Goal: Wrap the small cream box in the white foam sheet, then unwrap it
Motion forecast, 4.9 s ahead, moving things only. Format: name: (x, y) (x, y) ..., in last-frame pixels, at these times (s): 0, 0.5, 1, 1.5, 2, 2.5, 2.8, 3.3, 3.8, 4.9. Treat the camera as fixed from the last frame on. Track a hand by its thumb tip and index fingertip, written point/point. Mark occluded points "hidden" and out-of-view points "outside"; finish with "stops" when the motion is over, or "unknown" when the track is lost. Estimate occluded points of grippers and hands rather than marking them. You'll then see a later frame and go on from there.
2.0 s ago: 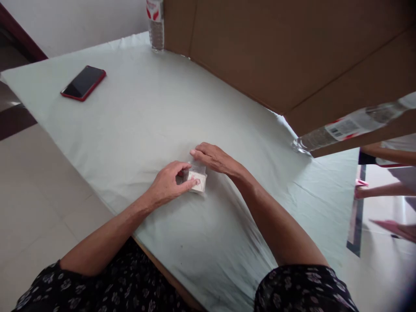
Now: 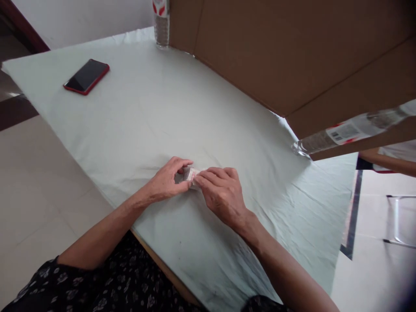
left hand: (189, 182)/(194, 164) (188, 184)/(193, 161) (188, 186)/(195, 159) (189, 186)/(194, 156) (183, 183)/(191, 152) (175, 174)/(173, 155) (137, 181)/(128, 160) (191, 163)/(194, 154) (195, 174)/(199, 161) (192, 171)/(196, 164)
right hand: (202, 180)/(194, 184) (195, 199)/(205, 159) (197, 189)/(206, 161) (196, 189)/(207, 159) (197, 189)/(207, 162) (216, 175)/(215, 161) (232, 170)/(234, 160) (214, 176)/(211, 167) (195, 190)/(205, 163) (201, 180)/(197, 183)

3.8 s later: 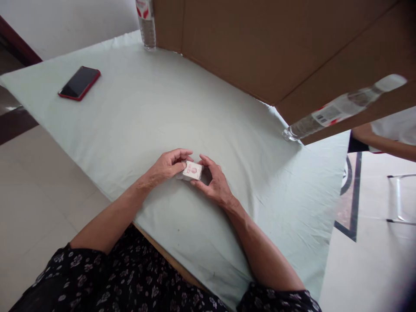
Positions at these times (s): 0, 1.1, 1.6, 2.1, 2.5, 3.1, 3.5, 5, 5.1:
small cream box: (192, 171) (190, 172) (193, 172) (196, 177) (197, 172) (198, 177) (196, 185) (195, 170) (197, 169)
white foam wrap sheet: (191, 172) (188, 173) (193, 172) (197, 173) (197, 167) (201, 166) (203, 170) (202, 156) (202, 152)
left hand: (189, 165)/(193, 154) (186, 163)/(190, 156) (192, 177)/(196, 158) (194, 185)/(201, 155) (197, 179)/(195, 148) (200, 182)/(196, 146) (198, 172)/(201, 162) (177, 151)/(176, 153) (173, 150)/(173, 151)
right hand: (191, 181)/(198, 155) (194, 170)/(192, 174) (199, 165)/(196, 168) (215, 154)/(212, 158) (209, 158)/(206, 154) (214, 152)/(212, 164) (224, 148)/(220, 152) (221, 155)/(215, 154) (223, 153)/(218, 152)

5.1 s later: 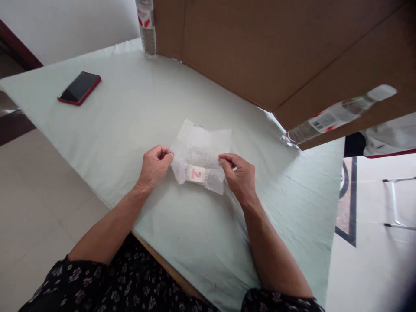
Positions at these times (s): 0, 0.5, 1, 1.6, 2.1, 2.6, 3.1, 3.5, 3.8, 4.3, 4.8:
small cream box: (196, 174) (195, 170) (195, 170) (208, 169) (247, 175) (247, 175) (247, 175) (245, 174) (244, 173) (194, 171) (194, 171)
white foam wrap sheet: (201, 158) (198, 158) (193, 170) stops
left hand: (172, 155)/(172, 157) (170, 153)/(171, 138) (176, 172)/(182, 167) (186, 195)/(187, 160) (190, 191)/(190, 160) (179, 182)/(177, 152) (177, 193)/(176, 164) (175, 178)/(176, 165) (174, 181)/(175, 169) stops
right hand: (222, 159)/(217, 158) (212, 166)/(211, 154) (203, 203)/(194, 198) (208, 175)/(209, 159) (226, 175)/(231, 158) (198, 171)/(201, 157) (199, 171)/(202, 157) (226, 166)/(227, 152) (241, 176)/(247, 163) (194, 179)/(191, 159) (196, 179)/(193, 161)

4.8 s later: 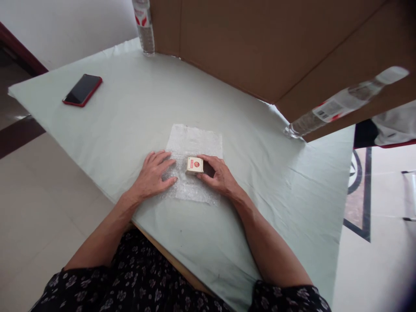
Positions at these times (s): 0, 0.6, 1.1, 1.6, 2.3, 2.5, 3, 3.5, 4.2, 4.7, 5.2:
white foam wrap sheet: (194, 164) (195, 162) (197, 152) (197, 151) (198, 156) stops
left hand: (174, 176)/(176, 163) (177, 189)/(183, 190) (188, 171)/(186, 174) (192, 164)/(189, 168) (196, 167)/(188, 172) (195, 167)/(191, 167) (194, 165)/(192, 164) (175, 164)/(176, 154) (167, 165)/(160, 155) (168, 166)/(161, 158) (176, 167)/(171, 159)
right hand: (197, 173)/(194, 156) (196, 173)/(195, 155) (205, 177)/(205, 164) (204, 165)/(207, 167) (204, 167)/(209, 169) (209, 161)/(211, 165) (196, 176)/(189, 174) (196, 176)/(190, 170) stops

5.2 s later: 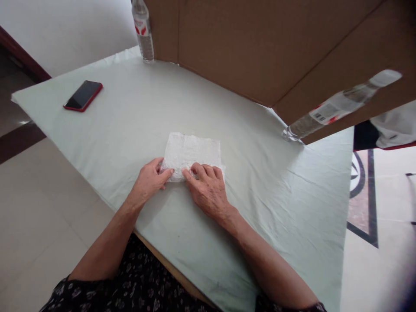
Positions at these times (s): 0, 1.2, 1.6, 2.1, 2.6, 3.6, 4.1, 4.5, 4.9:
small cream box: (190, 173) (189, 170) (190, 171) (189, 171) (188, 171) (199, 172) (199, 177) stops
white foam wrap sheet: (192, 158) (197, 157) (199, 157) (195, 157) (195, 157) (204, 157) (204, 162) stops
left hand: (173, 170)/(169, 163) (184, 165)/(179, 165) (187, 165)/(182, 166) (181, 162)/(176, 164) (178, 165)/(172, 169) (190, 170)/(193, 172) (193, 171)/(197, 170) (193, 171)/(197, 171) (194, 171)/(194, 174)
right hand: (192, 177)/(185, 172) (191, 179)/(184, 171) (193, 179)/(189, 176) (192, 176)/(189, 176) (192, 177)/(187, 174) (216, 173)/(207, 172) (214, 176)/(225, 165) (208, 171)/(223, 154) (209, 171)/(219, 153)

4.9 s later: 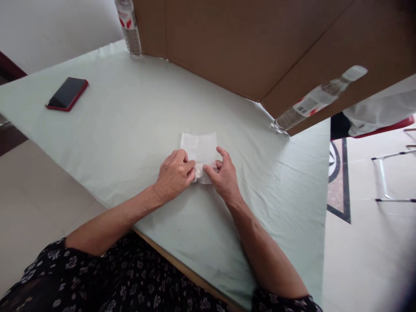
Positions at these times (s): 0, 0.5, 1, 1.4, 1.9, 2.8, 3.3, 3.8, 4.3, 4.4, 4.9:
small cream box: (198, 172) (195, 174) (195, 174) (192, 170) hidden hidden (193, 172) hidden hidden hidden (191, 177)
white foam wrap sheet: (198, 156) (193, 153) (191, 154) (191, 155) (191, 155) (193, 156) (195, 160) (196, 171) (192, 178) (192, 179) (191, 171)
left hand: (190, 167)/(191, 169) (191, 168)/(191, 171) (193, 170)/(193, 156) (191, 171)/(196, 158) (192, 169)/(194, 167) (191, 169)/(192, 168) (190, 169)/(191, 165) (189, 169)/(186, 155) (180, 183)/(189, 171) (180, 185)/(188, 170) (189, 172)/(186, 169)
right hand: (205, 166)/(214, 148) (197, 162)/(202, 148) (199, 181)/(196, 152) (206, 159)/(202, 150) (205, 147)/(204, 146) (190, 143)/(191, 145) (191, 148)/(190, 147) (194, 169)/(190, 169) (197, 181)/(189, 175) (196, 187)/(189, 175) (195, 172)/(191, 168)

